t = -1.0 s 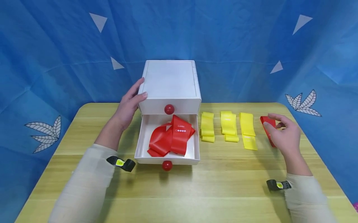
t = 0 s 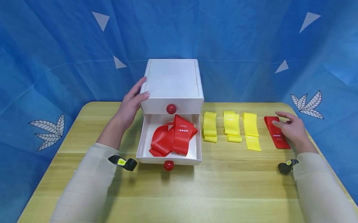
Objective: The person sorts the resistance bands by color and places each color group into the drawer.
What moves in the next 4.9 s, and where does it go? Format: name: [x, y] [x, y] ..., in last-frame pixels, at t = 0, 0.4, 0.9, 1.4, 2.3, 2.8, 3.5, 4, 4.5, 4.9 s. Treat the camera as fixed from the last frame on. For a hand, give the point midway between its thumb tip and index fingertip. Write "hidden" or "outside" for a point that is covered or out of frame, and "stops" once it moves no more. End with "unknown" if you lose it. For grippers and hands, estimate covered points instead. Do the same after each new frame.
red resistance band: [277, 133] [276, 133] [277, 133] [279, 133] [288, 123] [269, 118] [222, 112] [185, 122] [158, 135] [165, 138]
right hand: [275, 116] [273, 117] [275, 121] [282, 121] [296, 115] [281, 109] [240, 99] [200, 111] [169, 124] [175, 126]

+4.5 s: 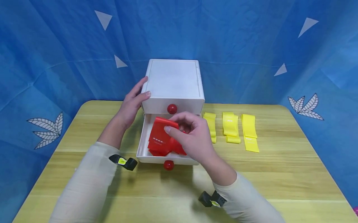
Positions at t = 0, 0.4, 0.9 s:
red resistance band: [161, 135] [168, 138] [175, 137]
right hand: [170, 124] [175, 126] [185, 124]

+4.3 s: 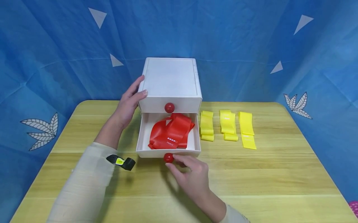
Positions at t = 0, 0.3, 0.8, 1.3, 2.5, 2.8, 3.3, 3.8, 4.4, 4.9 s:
white drawer with red knob: [169, 137] [169, 133] [169, 127] [169, 123] [170, 119] stops
right hand: [170, 159] [171, 152] [170, 138] [170, 130] [172, 126] [174, 132] [170, 133] [170, 132] [170, 135] [169, 143]

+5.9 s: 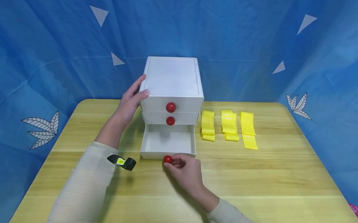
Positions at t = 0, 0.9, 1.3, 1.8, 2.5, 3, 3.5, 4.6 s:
right hand: [168, 162] [169, 173] [182, 173] [204, 147] [210, 122] [208, 113] [209, 112] [212, 114]

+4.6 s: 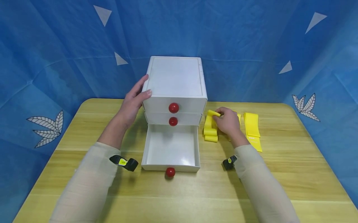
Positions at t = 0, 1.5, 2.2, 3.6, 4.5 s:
yellow resistance band: [211, 126] [218, 123] [169, 142] [175, 145] [180, 144]
right hand: [215, 115] [225, 118] [176, 135] [182, 134] [202, 128]

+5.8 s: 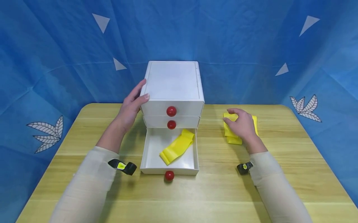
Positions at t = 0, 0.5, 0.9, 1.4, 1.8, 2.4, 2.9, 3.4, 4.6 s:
yellow resistance band: [230, 129] [230, 129] [231, 128] [231, 128] [231, 127] [230, 123] [228, 119] [208, 123] [157, 150]
right hand: [226, 114] [229, 114] [231, 116] [233, 117] [234, 115] [237, 113] [235, 112] [220, 116] [162, 144]

